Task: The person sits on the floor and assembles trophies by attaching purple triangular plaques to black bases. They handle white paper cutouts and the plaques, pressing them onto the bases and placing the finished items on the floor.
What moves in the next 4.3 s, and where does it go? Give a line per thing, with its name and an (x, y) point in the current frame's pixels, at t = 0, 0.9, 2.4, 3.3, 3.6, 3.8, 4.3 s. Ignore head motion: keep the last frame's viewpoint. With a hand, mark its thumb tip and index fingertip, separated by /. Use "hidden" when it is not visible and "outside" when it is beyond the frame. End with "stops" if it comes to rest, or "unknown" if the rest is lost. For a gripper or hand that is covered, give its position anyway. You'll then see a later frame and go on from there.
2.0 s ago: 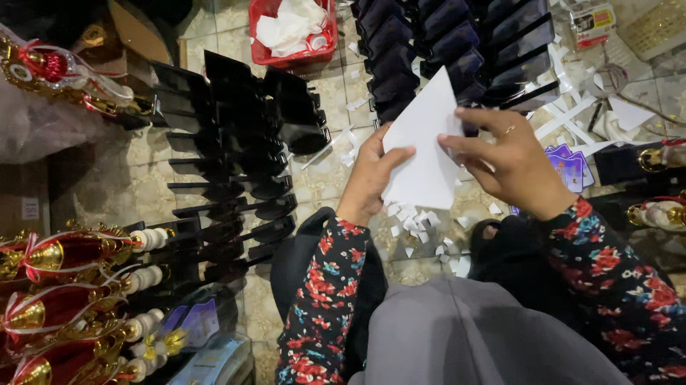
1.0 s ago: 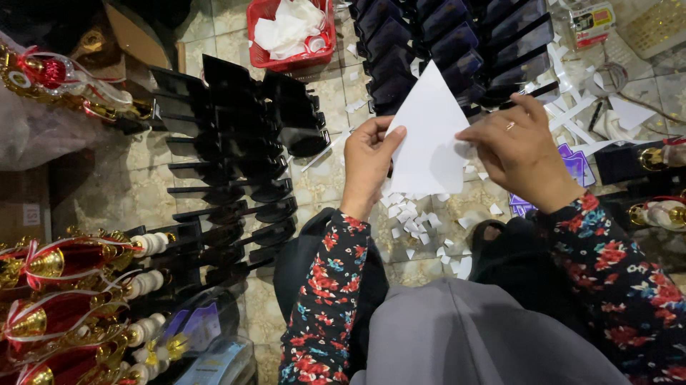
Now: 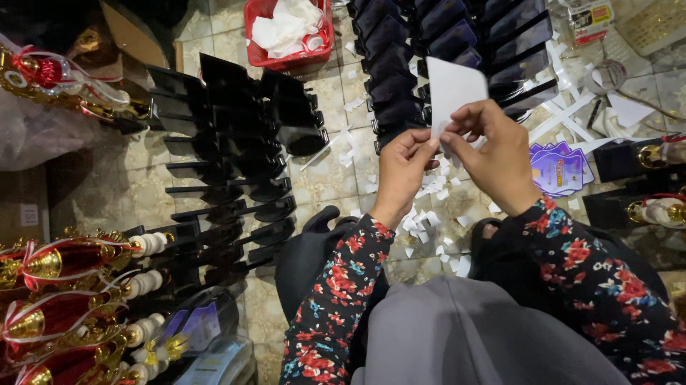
purple printed plaque with white back: (454, 94) (451, 103) (425, 121) (485, 120) stops
left hand: (434, 141)/(436, 132) (433, 149)/(431, 140) (381, 136)/(358, 111) (430, 148)/(429, 136) (438, 151)/(439, 138) (436, 154)/(437, 138) (435, 153)/(432, 135)
right hand: (444, 134)/(457, 119) (442, 135)/(448, 137) (465, 148)/(470, 144) (445, 143)/(453, 142) (440, 142)/(450, 139) stops

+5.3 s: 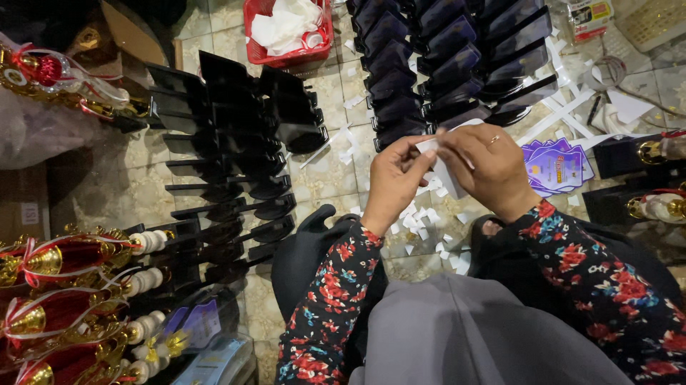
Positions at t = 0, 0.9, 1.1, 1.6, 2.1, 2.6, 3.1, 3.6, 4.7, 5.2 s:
purple printed plaque with white back: (450, 155) (432, 147) (420, 138) (407, 112) (423, 108) (417, 118) (417, 111) (428, 114) (435, 120) (412, 109)
left hand: (432, 154)/(432, 137) (394, 136)/(394, 135) (379, 130)/(378, 129) (416, 148)/(419, 147) (406, 142)/(407, 143) (402, 146)/(404, 147) (403, 142)/(405, 143) (414, 150)/(418, 147) (417, 145)/(421, 147) (389, 133)/(392, 126)
right hand: (441, 145)/(443, 138) (492, 123)/(485, 145) (473, 182)/(465, 172) (443, 156)/(442, 157) (436, 164)/(433, 162) (434, 170)/(432, 174) (432, 164)/(434, 162) (433, 165)/(439, 167) (429, 173)/(431, 166) (480, 124)/(473, 111)

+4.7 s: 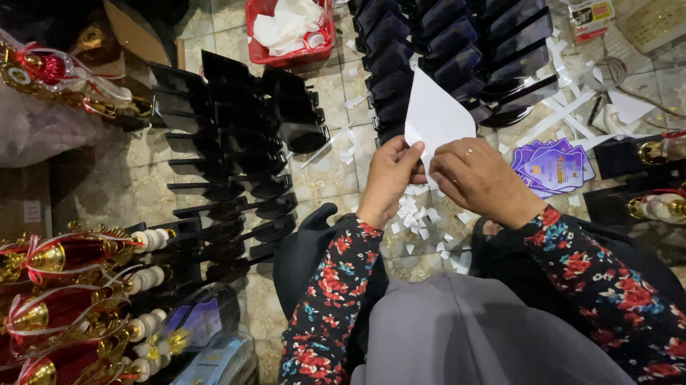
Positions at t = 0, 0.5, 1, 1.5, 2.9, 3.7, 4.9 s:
purple printed plaque with white back: (437, 120) (415, 109) (426, 95) (422, 101) (428, 124) (481, 111) (484, 97)
left hand: (420, 144)/(424, 147) (392, 132)/(395, 125) (436, 144)/(425, 144) (428, 147)/(421, 147) (418, 153)/(413, 150) (430, 154)/(412, 125) (299, 144)/(294, 140)
right hand: (432, 172)/(433, 165) (482, 124)/(476, 111) (465, 133)/(470, 129) (445, 159)/(444, 148) (435, 166)/(434, 152) (475, 134)/(474, 116) (526, 98)/(537, 80)

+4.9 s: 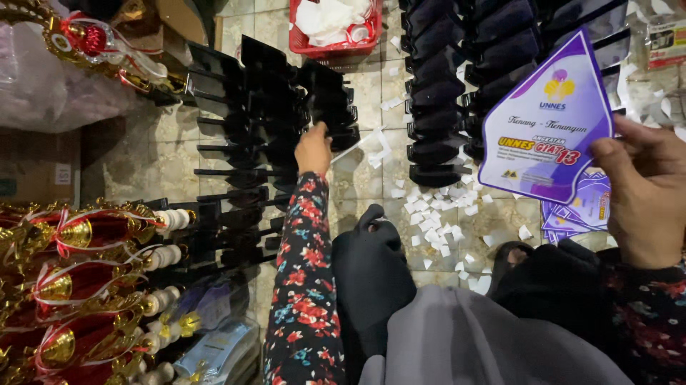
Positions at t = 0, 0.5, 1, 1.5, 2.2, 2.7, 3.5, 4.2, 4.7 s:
purple printed plaque with white back: (549, 128) (489, 181) (518, 149) (546, 138) (525, 149) (517, 154) (528, 155) (514, 155) (517, 156)
black trophy base: (337, 129) (377, 183) (497, 199) (523, 184) (519, 184) (519, 185) (525, 188) (524, 185) (533, 190)
left hand: (330, 140)/(324, 136) (342, 118)/(345, 115) (440, 125)/(457, 103) (464, 174)/(472, 148) (458, 173)/(474, 150) (452, 178)/(466, 158) stops
right hand: (601, 139)/(616, 119) (538, 188)/(540, 192) (556, 169)/(534, 150) (602, 147)/(600, 160) (575, 154)/(579, 160) (574, 155)/(579, 162) (586, 162)/(586, 168) (571, 156)/(577, 166) (571, 157)/(578, 163)

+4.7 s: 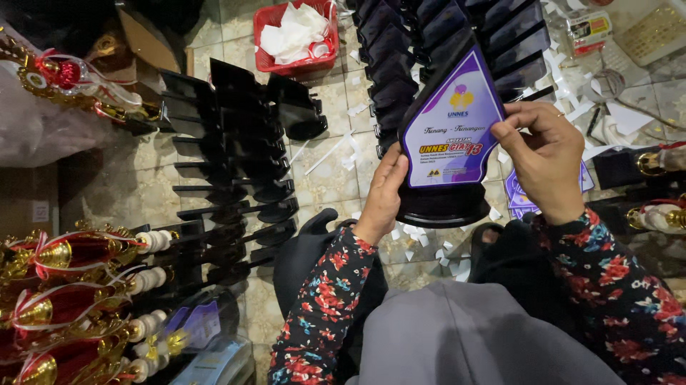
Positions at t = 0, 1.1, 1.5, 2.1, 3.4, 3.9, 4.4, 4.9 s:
purple printed plaque with white back: (452, 128) (446, 138) (443, 133) (488, 183) hidden hidden hidden hidden
black trophy base: (448, 139) (445, 149) (448, 146) (479, 191) (455, 150) (463, 143) (486, 136) (472, 156)
left hand: (405, 157)/(417, 140) (404, 163)/(418, 149) (398, 158)/(414, 147) (445, 213)/(442, 179) (401, 195)/(402, 171) (411, 193)/(411, 169) (417, 197)/(417, 174) (419, 197)/(418, 176)
right hand: (496, 123)/(502, 127) (482, 135)/(498, 140) (464, 185)/(468, 145) (508, 179)/(494, 143) (465, 160)/(458, 151) (464, 161)/(461, 130) (518, 198)/(527, 184) (479, 177)/(478, 167)

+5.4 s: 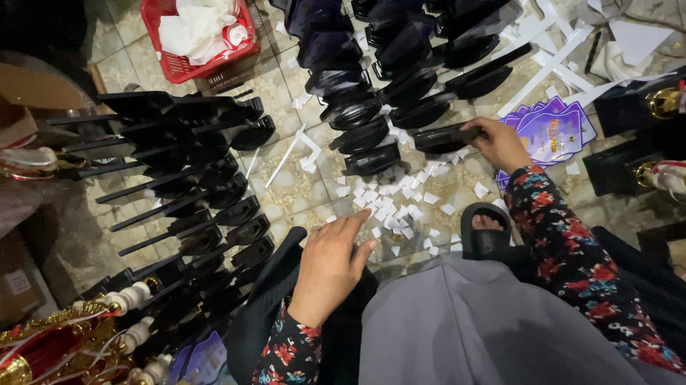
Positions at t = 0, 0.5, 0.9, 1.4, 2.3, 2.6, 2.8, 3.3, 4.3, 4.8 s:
purple printed plaque with white back: (551, 134) (551, 134) (550, 131) (546, 135) (438, 179) (391, 220) (382, 210) (267, 214) (334, 210) (345, 206)
purple printed plaque with white back: hidden hidden hidden hidden (438, 181) (391, 222) (383, 212) (530, 133) (506, 231) (506, 231)
left hand: (373, 244)/(371, 211) (372, 245)/(370, 212) (373, 246)/(369, 214) (375, 248)/(369, 217) (423, 296)/(422, 252) (391, 248)/(391, 249) (382, 235)/(381, 234) (292, 225)/(288, 210) (385, 240)/(383, 235) (381, 235)/(381, 243)
right hand: (470, 143)/(464, 128) (479, 139)/(487, 111) (493, 159)/(533, 134) (522, 149)/(526, 150) (525, 191)/(548, 179) (494, 230)/(513, 218) (486, 214)/(502, 200) (597, 126)/(613, 94) (414, 238)/(418, 223) (411, 241)/(415, 243)

